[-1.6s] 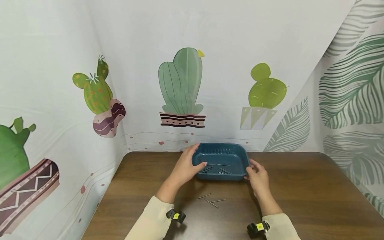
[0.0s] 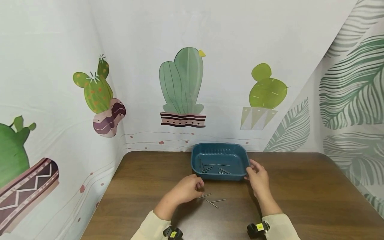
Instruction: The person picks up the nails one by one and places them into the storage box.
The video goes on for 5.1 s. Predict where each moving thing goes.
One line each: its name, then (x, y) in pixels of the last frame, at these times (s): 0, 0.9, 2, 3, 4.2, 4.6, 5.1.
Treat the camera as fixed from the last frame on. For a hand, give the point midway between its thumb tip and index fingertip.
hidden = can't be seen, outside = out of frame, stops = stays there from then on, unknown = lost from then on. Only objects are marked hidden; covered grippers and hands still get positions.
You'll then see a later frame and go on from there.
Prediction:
metal nail: (205, 196) (206, 196) (206, 193) (207, 189) (204, 189) (203, 185) (202, 183)
left hand: (204, 192) (203, 197) (202, 195) (203, 191) (204, 185) (203, 182) (203, 179)

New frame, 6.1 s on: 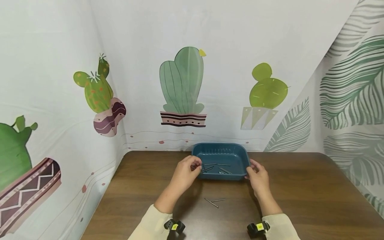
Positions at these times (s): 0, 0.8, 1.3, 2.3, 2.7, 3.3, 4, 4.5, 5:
metal nail: (202, 171) (204, 164) (209, 161) (214, 156) (215, 156) hidden hidden hidden hidden
left hand: (203, 166) (206, 158) (211, 156) (217, 150) (218, 149) (218, 146) (218, 148) (217, 155) (216, 169)

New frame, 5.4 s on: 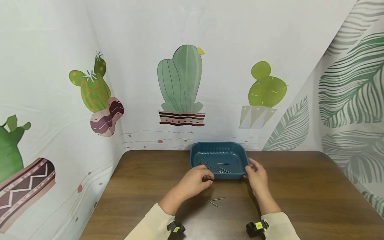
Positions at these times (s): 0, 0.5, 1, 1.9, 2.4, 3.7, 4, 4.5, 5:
left hand: (214, 182) (215, 193) (216, 203) (213, 206) (213, 206) (212, 200) (212, 198) stops

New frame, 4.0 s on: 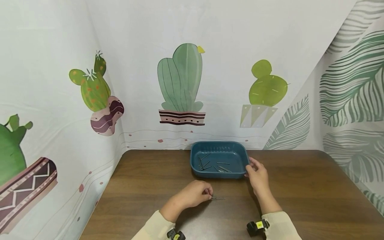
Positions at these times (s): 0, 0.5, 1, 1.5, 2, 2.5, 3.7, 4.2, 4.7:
metal nail: (216, 197) (214, 196) (213, 196) (211, 196) (210, 193) (210, 188) (212, 169) (212, 163) (212, 157)
left hand: (213, 198) (212, 195) (212, 195) (212, 192) (211, 187) (211, 182) (213, 163) (215, 157) (214, 150)

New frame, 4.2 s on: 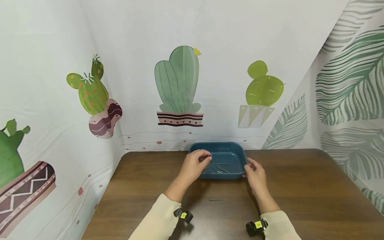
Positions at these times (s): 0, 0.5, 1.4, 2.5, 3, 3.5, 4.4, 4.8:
left hand: (213, 157) (212, 150) (215, 144) (215, 139) (214, 141) (213, 144) (213, 148) (213, 152)

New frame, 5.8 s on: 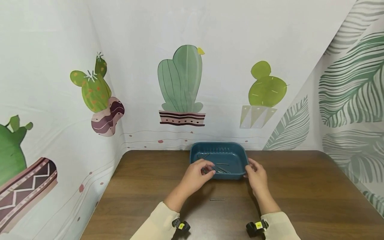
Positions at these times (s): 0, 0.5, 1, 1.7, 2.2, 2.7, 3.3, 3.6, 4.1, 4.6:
left hand: (216, 170) (218, 185) (216, 192) (214, 200) (213, 200) (213, 200) (214, 198) (215, 197) (216, 195) (216, 191)

